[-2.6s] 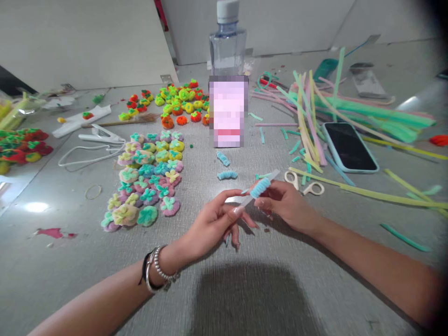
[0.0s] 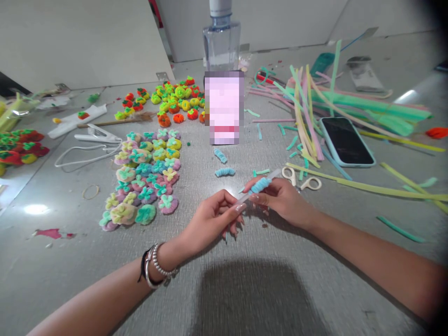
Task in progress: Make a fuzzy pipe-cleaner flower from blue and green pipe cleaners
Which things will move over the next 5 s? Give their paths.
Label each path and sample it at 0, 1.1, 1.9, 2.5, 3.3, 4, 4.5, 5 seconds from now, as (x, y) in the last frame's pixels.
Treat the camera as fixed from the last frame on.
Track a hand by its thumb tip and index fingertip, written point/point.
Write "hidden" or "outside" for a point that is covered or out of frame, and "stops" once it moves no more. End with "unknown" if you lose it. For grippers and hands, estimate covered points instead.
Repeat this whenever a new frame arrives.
translucent white plastic strip: (246, 196) (245, 191) (244, 193) (246, 196) (249, 199) (250, 203) (249, 203) (252, 209)
blue pipe-cleaner coil: (260, 186) (256, 183) (256, 186) (261, 188) (258, 186) (260, 191) (258, 190) (259, 201)
left hand: (245, 204)/(237, 211) (236, 204)/(237, 193) (234, 200)/(243, 192) (235, 201)/(246, 198) (245, 211)/(247, 216) (244, 212)/(242, 230) (249, 216)/(239, 233) (247, 220)/(227, 241)
right hand: (247, 196)/(245, 194) (246, 194)/(243, 188) (244, 197)/(242, 188) (246, 195)/(248, 195) (247, 197)/(255, 200) (246, 202)/(258, 206) (246, 205)/(256, 202) (246, 218)/(257, 213)

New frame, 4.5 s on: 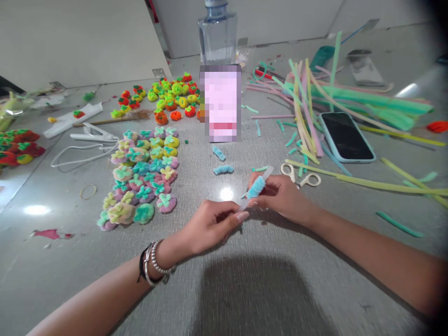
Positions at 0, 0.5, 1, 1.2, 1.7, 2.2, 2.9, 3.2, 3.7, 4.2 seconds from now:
translucent white plastic strip: (247, 201) (250, 206) (250, 210) (247, 204) (251, 204) (252, 207) (255, 211) (262, 207) (263, 201) (253, 257)
blue pipe-cleaner coil: (256, 188) (257, 199) (260, 204) (256, 196) (259, 196) (262, 197) (267, 204) (280, 192) (294, 172) (259, 164)
left hand: (247, 214)/(238, 231) (246, 217)/(226, 239) (245, 219)/(223, 239) (244, 212)/(223, 234) (246, 215)/(222, 230) (246, 218)/(223, 231) (247, 220)/(225, 235) (252, 215)/(230, 233) (239, 212)/(218, 230) (247, 228)/(258, 220)
right hand: (244, 202)/(254, 200) (244, 215)/(256, 210) (244, 219)/(257, 216) (243, 210)/(256, 209) (246, 204)/(268, 210) (246, 203)/(268, 214) (246, 215)/(269, 220) (260, 193)/(284, 208) (290, 153)/(302, 174) (271, 155)/(251, 156)

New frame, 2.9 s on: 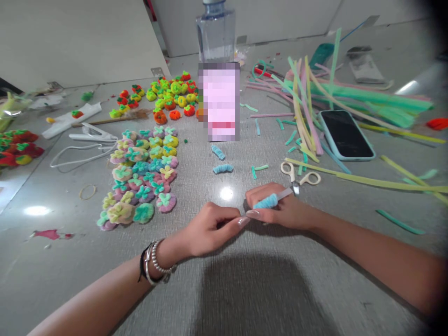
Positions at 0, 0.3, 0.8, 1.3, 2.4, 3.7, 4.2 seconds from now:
translucent white plastic strip: (255, 210) (261, 206) (263, 201) (249, 263) stops
blue pipe-cleaner coil: (267, 203) (280, 190) (295, 170) (260, 163) (232, 205) stops
left hand: (247, 219)/(225, 234) (252, 213)/(230, 232) (239, 211)/(217, 229) (247, 227)/(258, 219) (223, 194)/(232, 183) (224, 196)/(233, 191) (224, 197)/(233, 191)
right hand: (245, 214)/(269, 219) (259, 192)/(284, 206) (290, 151)/(301, 172) (271, 153)/(250, 155) (291, 85)/(296, 76) outside (295, 93)/(297, 88)

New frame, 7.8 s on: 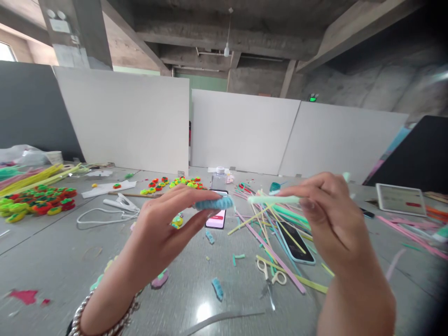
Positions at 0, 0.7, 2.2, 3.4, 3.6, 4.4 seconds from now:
blue pipe-cleaner coil: (214, 203) (213, 215) (227, 220) (226, 207) (245, 203) (253, 199)
blue pipe-cleaner coil: (209, 237) (209, 237) (209, 237) (209, 237) (209, 237) (212, 206)
long mint-green pipe cleaner: (301, 200) (294, 202) (271, 221) (284, 202) (294, 198) (313, 197)
left hand: (210, 211)/(220, 200) (203, 212)/(218, 218) (225, 224)/(231, 218) (206, 209)/(213, 204) (200, 214)/(207, 215) (213, 210)/(216, 203)
right hand: (302, 197)/(277, 196) (288, 205)/(287, 204) (260, 223)/(250, 222) (281, 205)/(287, 220) (292, 201)/(298, 216) (308, 201)/(317, 215)

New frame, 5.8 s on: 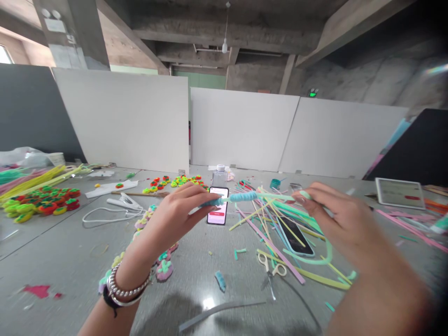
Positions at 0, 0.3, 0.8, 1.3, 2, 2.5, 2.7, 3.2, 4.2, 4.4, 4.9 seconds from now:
blue pipe-cleaner coil: (243, 197) (235, 199) (243, 200) (246, 199) (255, 205) (258, 205) (258, 204) (252, 218) (254, 226) (257, 225) (265, 216)
blue pipe-cleaner coil: (214, 203) (215, 203) (220, 206) (220, 206) (230, 207) (233, 206) (232, 207) (238, 214) (245, 220) (250, 217) (258, 210)
long mint-green pipe cleaner: (302, 195) (293, 200) (302, 193) (309, 191) (284, 201) (279, 202) (281, 203) (284, 193) (254, 222) (253, 216) (258, 208)
left hand: (214, 206)/(221, 199) (214, 208)/(221, 201) (211, 208)/(216, 201) (213, 216)/(216, 208) (215, 211)/(214, 221) (214, 209)/(214, 218) (215, 213)/(216, 221) (222, 216)/(220, 225) (222, 211)/(219, 227) (210, 201)/(212, 218) (208, 194)/(212, 210)
right hand: (298, 199)/(296, 208) (287, 204)/(284, 211) (296, 197)/(297, 207) (301, 195)/(299, 205) (278, 204)/(264, 199) (273, 207)/(289, 226) (275, 206)/(284, 225) (281, 194)/(263, 188) (234, 223)/(231, 219) (237, 219)/(235, 215) (246, 213)/(244, 208)

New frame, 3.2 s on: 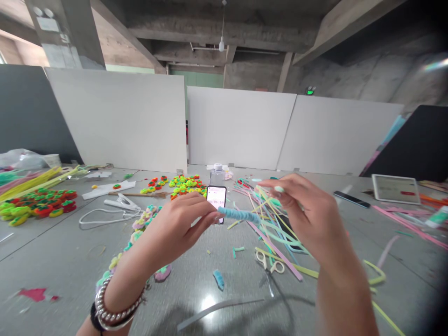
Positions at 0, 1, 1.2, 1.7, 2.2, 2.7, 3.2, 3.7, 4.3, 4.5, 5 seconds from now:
blue pipe-cleaner coil: (218, 279) (218, 279) (218, 279) (218, 279) (219, 279) (224, 267) (218, 226) (210, 206) (211, 212) (211, 214) (212, 223)
blue pipe-cleaner coil: (247, 217) (249, 224) (252, 223) (260, 214) (286, 197) (308, 197) (310, 173) (303, 183) (293, 195) (300, 202) (311, 210)
blue pipe-cleaner coil: (227, 212) (233, 219) (237, 216) (246, 209) (274, 193) (296, 193) (302, 169) (292, 181) (278, 196) (283, 201) (288, 209)
long mint-green pipe cleaner: (279, 190) (249, 220) (248, 214) (253, 206) (287, 191) (318, 193) (313, 185) (293, 207) (256, 201) (258, 206) (264, 215)
left hand: (217, 215)/(215, 224) (216, 209)/(214, 226) (204, 200)/(207, 217) (202, 193)/(207, 209) (221, 287)/(224, 270) (221, 278)/(222, 265) (224, 232)/(219, 226) (216, 212)/(210, 205) (214, 217)/(213, 209) (216, 219)/(215, 211) (217, 228)/(218, 219)
right hand: (275, 192)/(257, 186) (229, 221)/(226, 217) (231, 217)/(230, 214) (241, 211)/(240, 206) (271, 199)/(270, 193) (291, 198)/(290, 192) (305, 174)/(305, 168) (273, 201)/(265, 200) (269, 201)/(261, 203) (277, 205)/(263, 206) (289, 214)/(270, 216)

